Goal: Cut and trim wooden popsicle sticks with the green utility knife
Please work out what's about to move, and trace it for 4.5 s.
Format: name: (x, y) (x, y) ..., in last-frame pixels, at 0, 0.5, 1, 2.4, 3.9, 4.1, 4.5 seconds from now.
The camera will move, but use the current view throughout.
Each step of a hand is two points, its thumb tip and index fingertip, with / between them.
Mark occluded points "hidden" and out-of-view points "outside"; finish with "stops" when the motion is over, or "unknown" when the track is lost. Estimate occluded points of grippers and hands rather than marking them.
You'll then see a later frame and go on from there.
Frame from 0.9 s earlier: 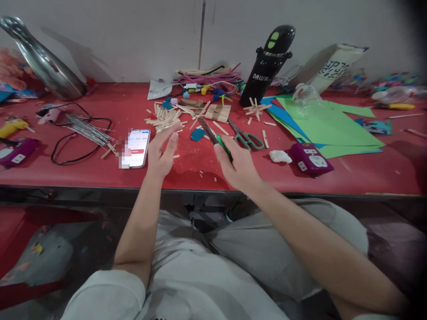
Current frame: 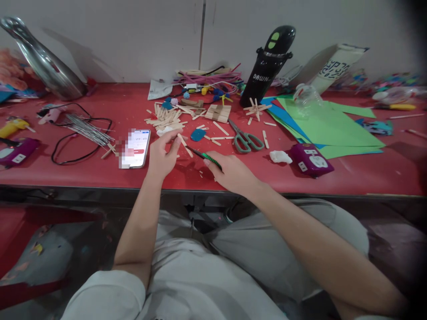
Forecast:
green utility knife: (207, 157) (212, 153) (219, 143) (211, 154) (209, 160) stops
wooden popsicle stick: (185, 146) (183, 142) (195, 144) (186, 141) (188, 147) stops
left hand: (181, 137)/(184, 132) (172, 134)/(172, 131) (184, 142)/(181, 139) (179, 140)/(180, 147) (182, 146)/(186, 141) stops
right hand: (207, 162)/(202, 159) (209, 157)/(206, 152) (208, 144)/(220, 158) (209, 161)/(203, 142) (209, 163)/(196, 148) stops

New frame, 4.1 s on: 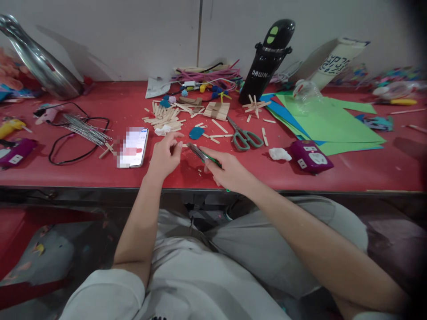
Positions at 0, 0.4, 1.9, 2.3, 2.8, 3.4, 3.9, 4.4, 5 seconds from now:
green utility knife: (207, 158) (207, 159) (207, 159) (207, 159) (219, 140) (218, 139) (208, 146) (208, 147) (219, 137)
wooden popsicle stick: (186, 146) (186, 146) (187, 146) (187, 145) (194, 145) (195, 148) (190, 149) (189, 154) (197, 148)
left hand: (180, 145)/(184, 139) (180, 144)/(184, 139) (180, 146)/(185, 141) (179, 146)/(185, 141) (183, 144)/(186, 140) (186, 144)/(187, 143) (180, 134)/(177, 149) (181, 139)/(177, 151) (187, 144)/(182, 156)
right hand: (207, 161)/(195, 147) (207, 161)/(195, 146) (207, 162)/(192, 148) (207, 163)/(193, 148) (209, 145)/(217, 152) (208, 148)/(211, 147) (201, 156)/(203, 155) (200, 159)/(206, 158) (209, 148)/(215, 147)

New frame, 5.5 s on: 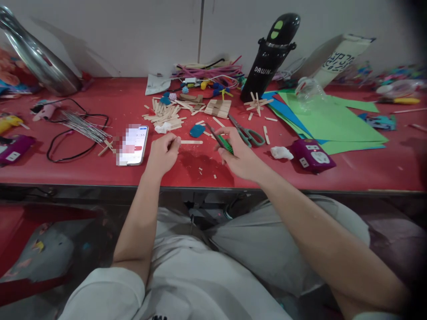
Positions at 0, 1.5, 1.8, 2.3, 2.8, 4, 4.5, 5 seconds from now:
green utility knife: (222, 141) (222, 150) (213, 152) (212, 158) (213, 159) (208, 166) stops
wooden popsicle stick: (190, 142) (176, 157) (178, 159) (177, 160) stops
left hand: (180, 139)/(175, 150) (166, 153)/(161, 165) (167, 156)/(161, 166) (167, 156)/(161, 168) (169, 157)/(171, 160) stops
right hand: (219, 150)/(215, 137) (199, 147)/(200, 150) (191, 150)/(191, 149) (188, 154)/(189, 154) (191, 152)/(192, 153) (184, 160)/(183, 162) stops

